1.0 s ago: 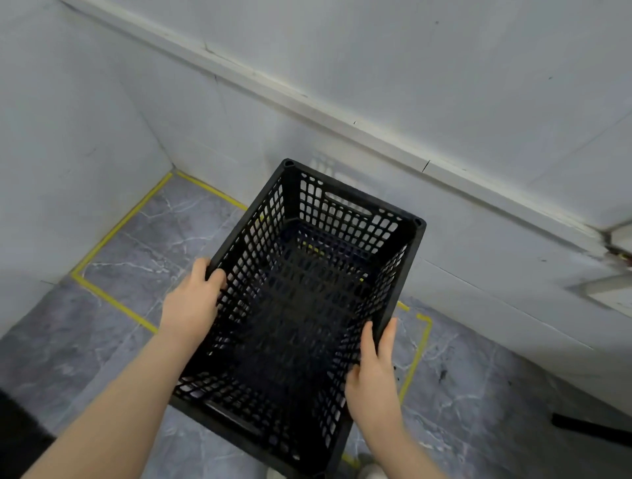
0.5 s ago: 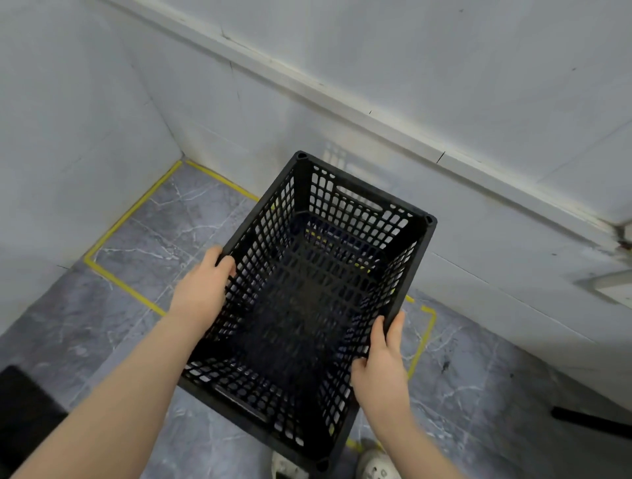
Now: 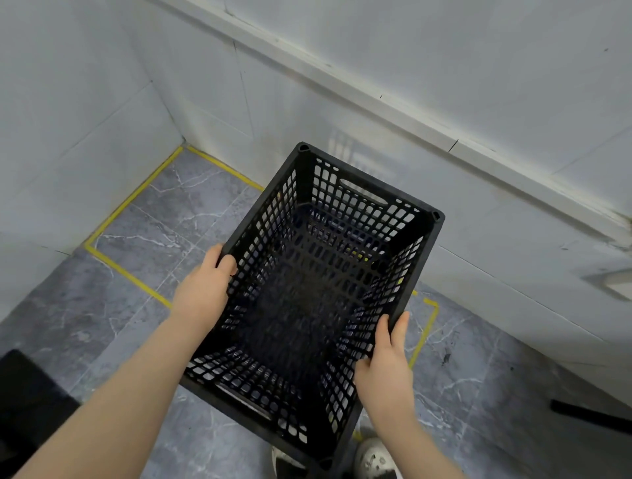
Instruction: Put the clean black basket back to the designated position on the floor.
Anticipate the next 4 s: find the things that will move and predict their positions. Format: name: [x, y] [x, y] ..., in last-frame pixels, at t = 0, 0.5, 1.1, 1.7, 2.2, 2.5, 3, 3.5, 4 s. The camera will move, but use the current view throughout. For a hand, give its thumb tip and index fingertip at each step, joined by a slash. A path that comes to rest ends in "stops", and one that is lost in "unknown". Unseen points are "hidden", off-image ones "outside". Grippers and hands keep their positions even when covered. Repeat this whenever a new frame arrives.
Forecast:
left hand: [211, 290]/[227, 274] [212, 290]/[228, 274] [219, 292]/[229, 274] [196, 303]/[225, 270] [194, 304]/[219, 271] [198, 306]/[221, 274] [200, 307]/[226, 272] [197, 314]/[223, 279] [201, 313]/[226, 273]
right hand: [368, 359]/[383, 314] [369, 357]/[386, 310] [366, 354]/[378, 306] [373, 349]/[388, 301] [364, 351]/[382, 305] [362, 353]/[381, 305] [375, 359]/[392, 307] stops

